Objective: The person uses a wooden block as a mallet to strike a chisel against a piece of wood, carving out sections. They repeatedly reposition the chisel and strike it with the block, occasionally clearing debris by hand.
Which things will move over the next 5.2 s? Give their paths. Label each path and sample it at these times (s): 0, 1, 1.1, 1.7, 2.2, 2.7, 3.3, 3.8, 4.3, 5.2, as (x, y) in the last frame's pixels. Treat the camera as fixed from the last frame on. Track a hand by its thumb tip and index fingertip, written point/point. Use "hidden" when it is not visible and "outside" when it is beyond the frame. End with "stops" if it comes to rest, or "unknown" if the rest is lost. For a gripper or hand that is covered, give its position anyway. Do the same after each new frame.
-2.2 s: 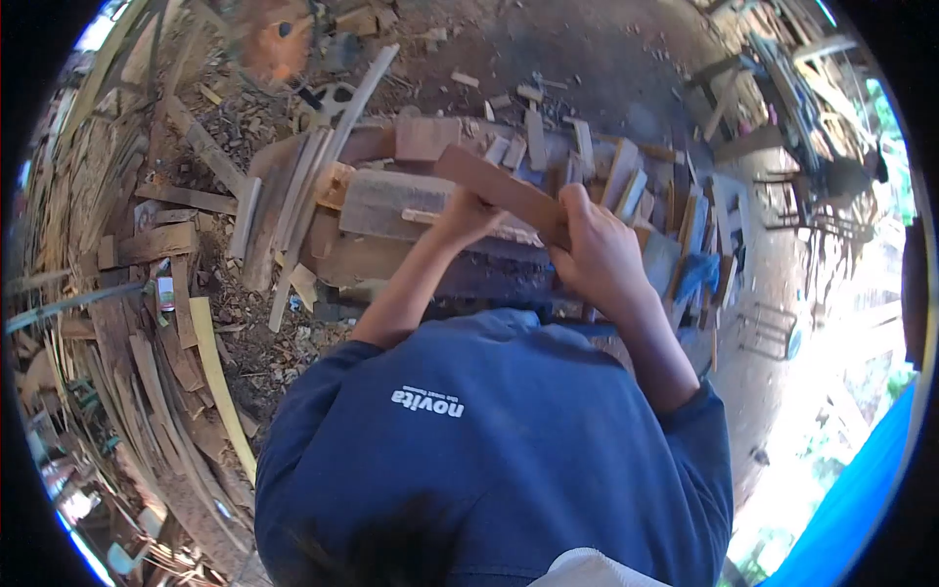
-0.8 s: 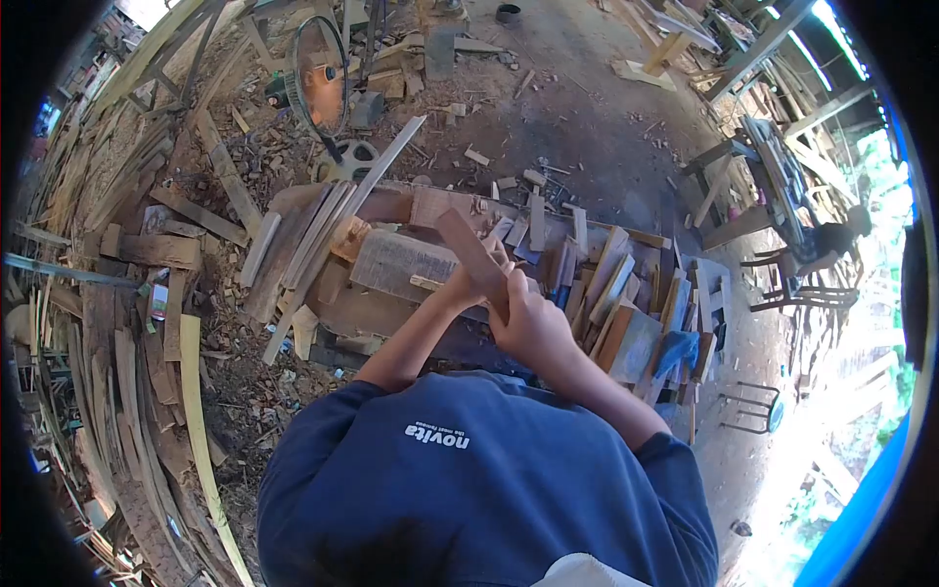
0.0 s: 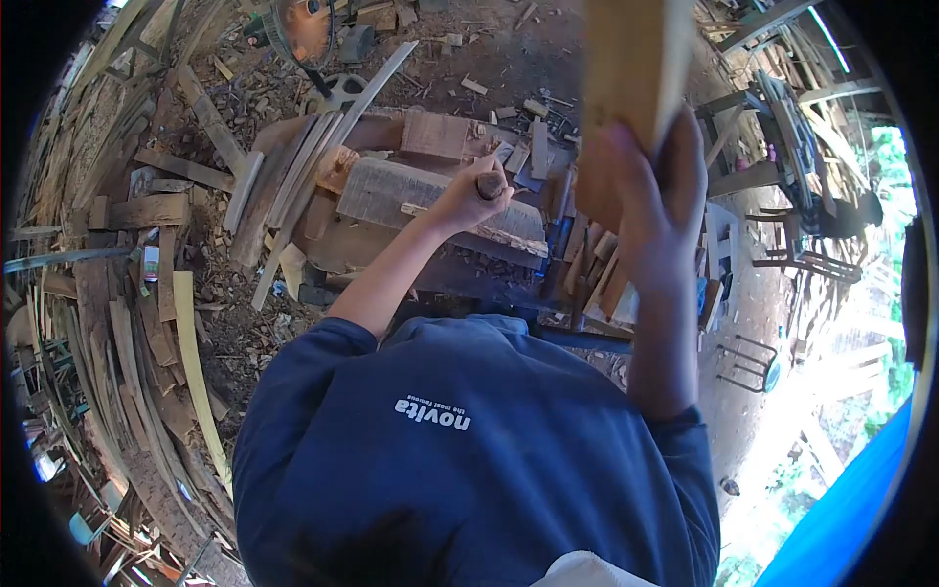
rectangular wooden mallet block: (631, 95) (552, 107) (498, 161) (520, 134) (587, 262) (560, 293) stops
wood-handled chisel: (489, 186) (492, 190) (486, 196) (503, 201) (405, 217) (408, 257) (425, 291) (401, 305) (417, 330) (429, 336)
left hand: (509, 195)/(503, 183) (517, 201)/(505, 196) (518, 204)/(507, 197) (522, 214)/(520, 199) (431, 213)/(419, 216) (428, 251)/(415, 258) (366, 253)/(376, 265) (365, 255)/(368, 267) (394, 285)/(395, 296) (432, 292)/(432, 301)
right hand: (589, 147)/(603, 136) (526, 184)/(555, 177) (511, 201)/(542, 194) (535, 212)/(560, 197) (579, 279)/(587, 289) (553, 309)/(563, 319) (508, 301)/(522, 290) (524, 361)/(525, 359) (541, 376)/(546, 370) (556, 397)/(560, 394)

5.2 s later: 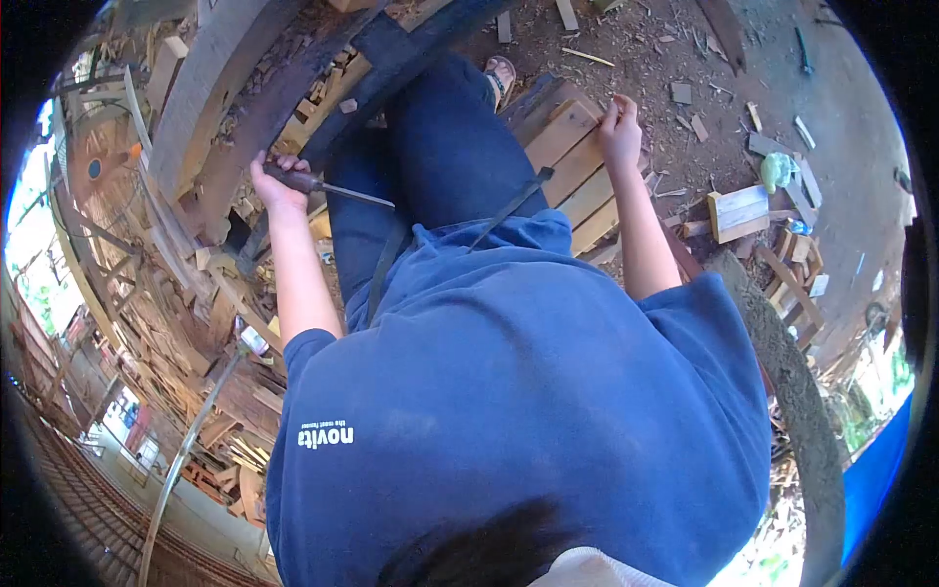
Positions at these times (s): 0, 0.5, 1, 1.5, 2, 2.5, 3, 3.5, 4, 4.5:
wood-handled chisel: (323, 186) (320, 190) (323, 192) (321, 187) (383, 94) (580, 11) outside outside outside outside
left hand: (260, 152)/(271, 157) (262, 147)/(277, 152) (261, 146)/(279, 146) (261, 139)/(277, 143) (407, 102)/(416, 87) (582, 23)/(576, 0) (582, 2)/outside (562, 8)/outside (568, 2)/outside outside
right hand: (611, 103)/(617, 96) (615, 103)/(617, 101) (608, 105)/(606, 100) (607, 92)/(609, 87) (624, 90)/(625, 87) (620, 82)/(621, 90) (617, 83)/(614, 95) (593, 73)/(593, 79) (593, 57)/(594, 50) (592, 49)/(591, 52)

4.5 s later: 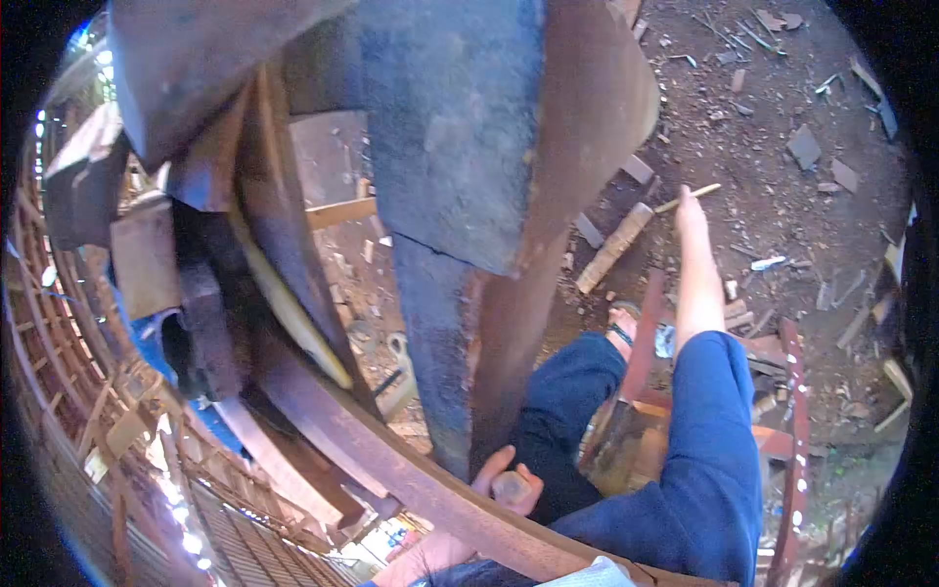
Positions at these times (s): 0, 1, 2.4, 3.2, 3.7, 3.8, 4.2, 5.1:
wood-handled chisel: (509, 489) (509, 487) (513, 489) outside (286, 580) (303, 583) (349, 572) (352, 535)
notched wooden strip: (615, 248) (610, 251) (702, 287) outside (276, 555) (280, 560) (334, 552) (325, 526)
thin pale wooden stick: (687, 197) (620, 208) hidden outside outside outside (275, 481) hidden
left hand: (525, 471)/(514, 454) (525, 467)/(518, 454) (518, 501)/(490, 472) outside outside/(271, 570) outside/(285, 565) (328, 555)/(336, 543) (332, 515)/(339, 512)
right hand: (682, 194)/(685, 190) (631, 215)/(629, 195) (707, 299)/(722, 298) outside outside outside (293, 508)/(293, 499) (325, 516)/(329, 517)

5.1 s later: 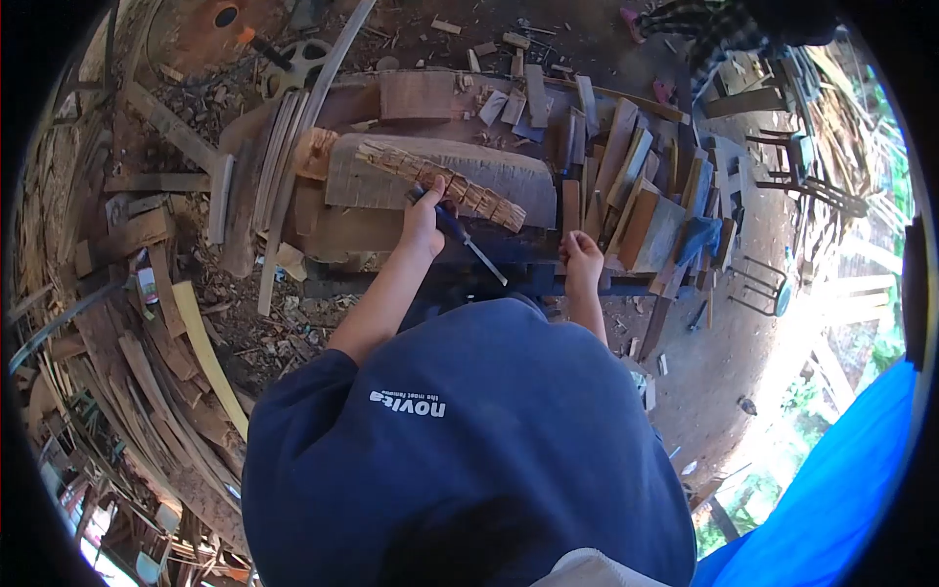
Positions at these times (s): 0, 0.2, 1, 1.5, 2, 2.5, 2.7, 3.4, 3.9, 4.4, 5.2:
wood-handled chisel: (458, 232) (438, 236) (445, 229) (407, 234) (365, 193) (369, 211) (375, 210) (419, 164) (434, 155) (491, 148) (446, 141)
notched wooden strip: (442, 183) (419, 191) (423, 191) (423, 190) (424, 215) (437, 217) (445, 192) (458, 168) stops
left hand: (441, 179)/(438, 183) (420, 184)/(416, 190) (435, 183)/(424, 191) (392, 189)/(388, 205) (360, 151)/(354, 171) (358, 168)/(352, 186) (363, 166)/(356, 183) (462, 151)/(444, 151) (472, 146)/(455, 149) (519, 149)/(507, 147) (478, 135)/(462, 136)
right hand: (568, 232)/(566, 235) (573, 202)/(566, 205) (525, 201)/(539, 178) (495, 211)/(496, 198) (498, 222)/(497, 203) (506, 225)/(501, 208) (519, 213)/(515, 194) (536, 223)/(555, 201) (568, 259)/(587, 246) (560, 263)/(583, 250) (559, 248)/(572, 246)

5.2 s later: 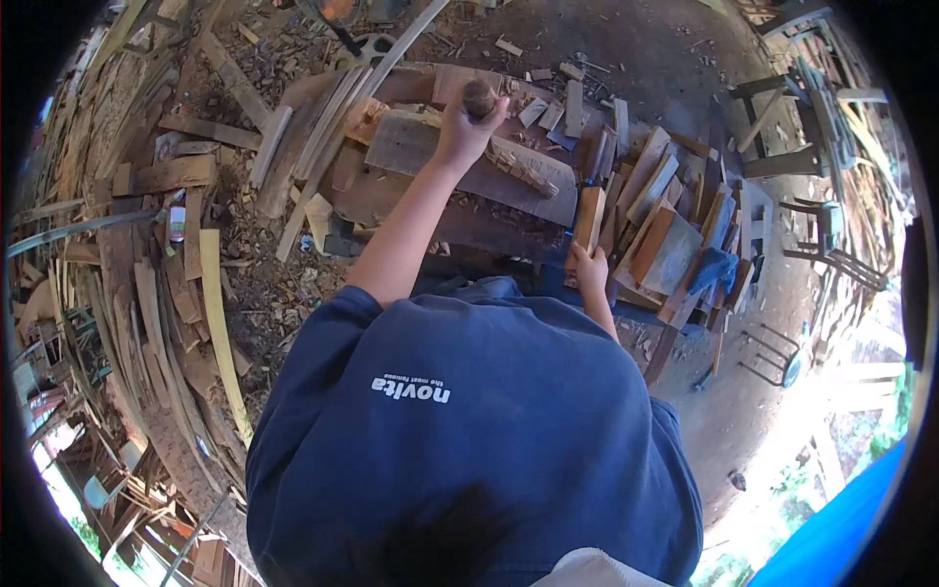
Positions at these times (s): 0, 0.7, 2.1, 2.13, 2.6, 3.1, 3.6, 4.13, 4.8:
rectangular wooden mallet block: (587, 232) (605, 208) (589, 215) (589, 216) (607, 211) (612, 212) (590, 200) (608, 217) (589, 113)
wood-handled chisel: (478, 103) (497, 109) (485, 164) (486, 165) (471, 147) (432, 77) (390, 116) (473, 115) (498, 123)
notched wooden strip: (491, 151) (491, 151) (480, 167) stops
left hand: (506, 102)/(493, 101) (514, 118)/(506, 103) (470, 177)/(485, 154) (470, 175)/(484, 154) (482, 170)/(497, 149) (462, 82)/(444, 82) (415, 92)/(409, 106) (505, 111)/(489, 117) (518, 123)/(510, 111)
right hand: (572, 245)/(586, 250) (543, 242)/(597, 225) (583, 254)/(612, 240) (584, 255)/(612, 240) (599, 247)/(623, 233) (604, 245)/(624, 236) (584, 232)/(604, 222) (598, 248)/(616, 241) (559, 149)/(619, 105)

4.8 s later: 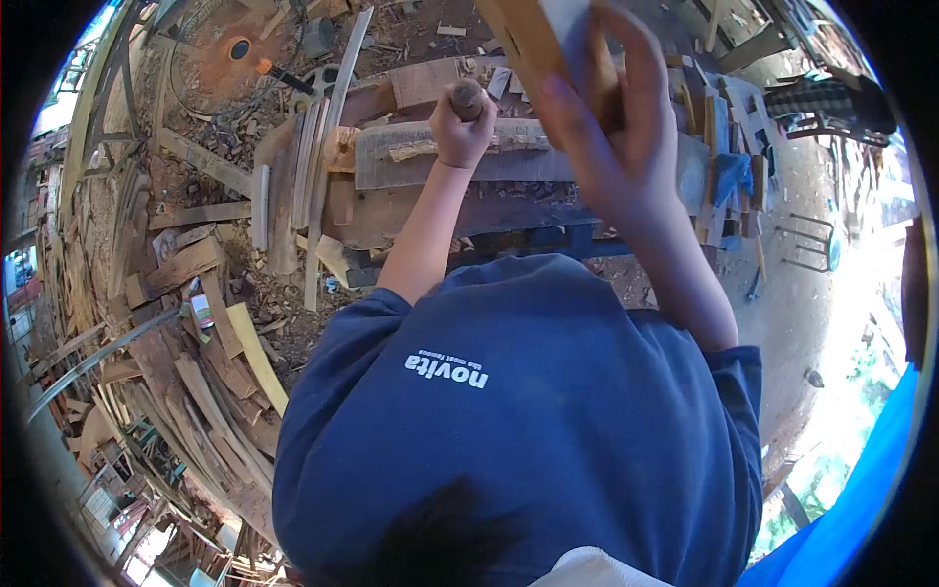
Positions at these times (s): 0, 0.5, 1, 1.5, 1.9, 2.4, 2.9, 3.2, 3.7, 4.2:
rectangular wooden mallet block: (550, 51) (431, 27) (429, 54) (646, 113) (651, 149) (624, 148) (612, 165) (603, 168) (605, 59) (440, 30)
wood-handled chisel: (467, 103) (459, 102) (462, 122) (455, 110) (455, 129) (404, 113) (438, 103) (461, 100) (472, 98) (465, 95)
left hand: (487, 95)/(473, 86) (485, 90)/(471, 79) (480, 100)/(468, 92) (468, 116)/(455, 97) (470, 139)/(455, 121) (439, 91)/(431, 100) (461, 81)/(452, 94) (484, 84)/(475, 93) (496, 84)/(484, 89) (500, 83)/(479, 74)
right hand: (535, 102)/(577, 34) (471, 90)/(512, 57) (477, 107)/(506, 77) (644, 155)/(649, 146) (645, 184)/(648, 184) (623, 189)/(631, 192) (616, 212)/(631, 211) (609, 215)/(625, 213) (584, 114)/(612, 94) (495, 93)/(510, 59)

